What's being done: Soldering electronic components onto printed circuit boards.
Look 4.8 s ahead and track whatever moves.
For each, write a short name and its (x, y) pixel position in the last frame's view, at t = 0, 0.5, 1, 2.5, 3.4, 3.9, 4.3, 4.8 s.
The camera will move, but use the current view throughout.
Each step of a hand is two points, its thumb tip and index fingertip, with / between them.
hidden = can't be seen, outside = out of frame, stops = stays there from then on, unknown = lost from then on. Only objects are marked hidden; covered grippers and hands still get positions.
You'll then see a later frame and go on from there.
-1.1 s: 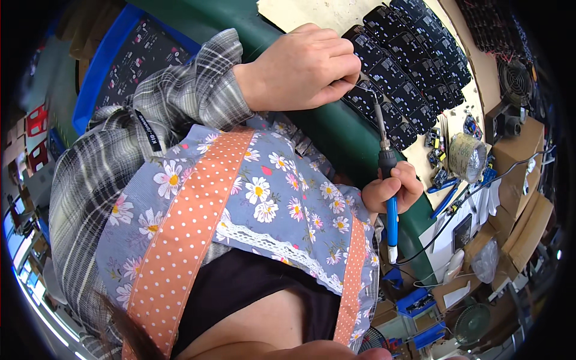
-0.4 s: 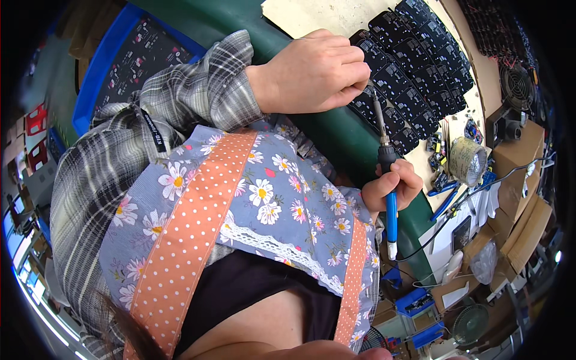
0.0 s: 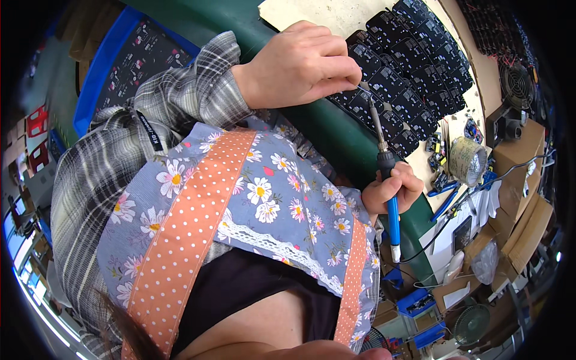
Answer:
blue-handled soldering iron: (388, 175) (389, 181) (386, 183) (436, 219) (377, 162) (378, 163) (379, 165) (378, 156)
thin solder wire: (360, 87) (358, 91) (358, 90) (328, 62) (338, 79) (336, 74) (327, 71) (337, 72)
left hand: (344, 84)/(347, 78) (344, 87)/(345, 83) (344, 85)/(345, 81) (316, 62)/(315, 57) (329, 75)/(329, 70) (324, 72)/(323, 68) (322, 72)/(322, 67) (328, 73)/(328, 67)
right hand: (393, 176)/(398, 171) (393, 182)/(398, 177) (386, 181)/(393, 178) (449, 222)/(449, 213) (376, 159)/(374, 149) (371, 158)/(371, 151) (375, 163)/(373, 155) (380, 154)/(374, 144)

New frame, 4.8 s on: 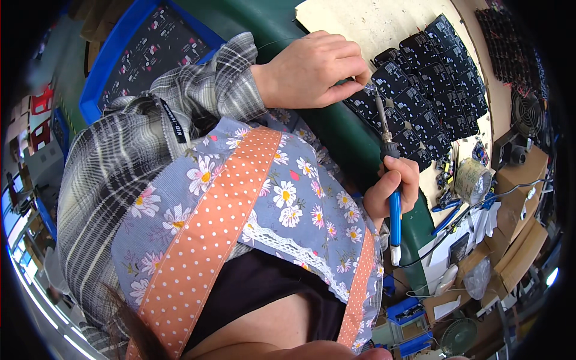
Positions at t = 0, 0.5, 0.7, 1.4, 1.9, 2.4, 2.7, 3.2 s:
blue-handled soldering iron: (392, 169) (396, 181) (394, 176) (447, 213) (441, 219) (441, 212) (458, 183) (460, 172)
thin solder wire: (364, 85) (357, 74) (354, 58) (371, 65) (363, 55) (353, 44) (346, 36) (400, 59)
black circuit board panel: (399, 118) (399, 118) (399, 118) (411, 118) outside hidden hidden hidden
left hand: (354, 84)/(355, 78) (350, 74)/(351, 66) (347, 66)/(346, 58) (383, 133)/(434, 124) unknown
right hand: (395, 168)/(389, 158) (399, 184)/(395, 170) (397, 178)/(393, 167) (451, 218)/(454, 210) (461, 197)/(461, 186) (445, 213)/(448, 203) (463, 195)/(467, 180) (468, 180)/(468, 164)

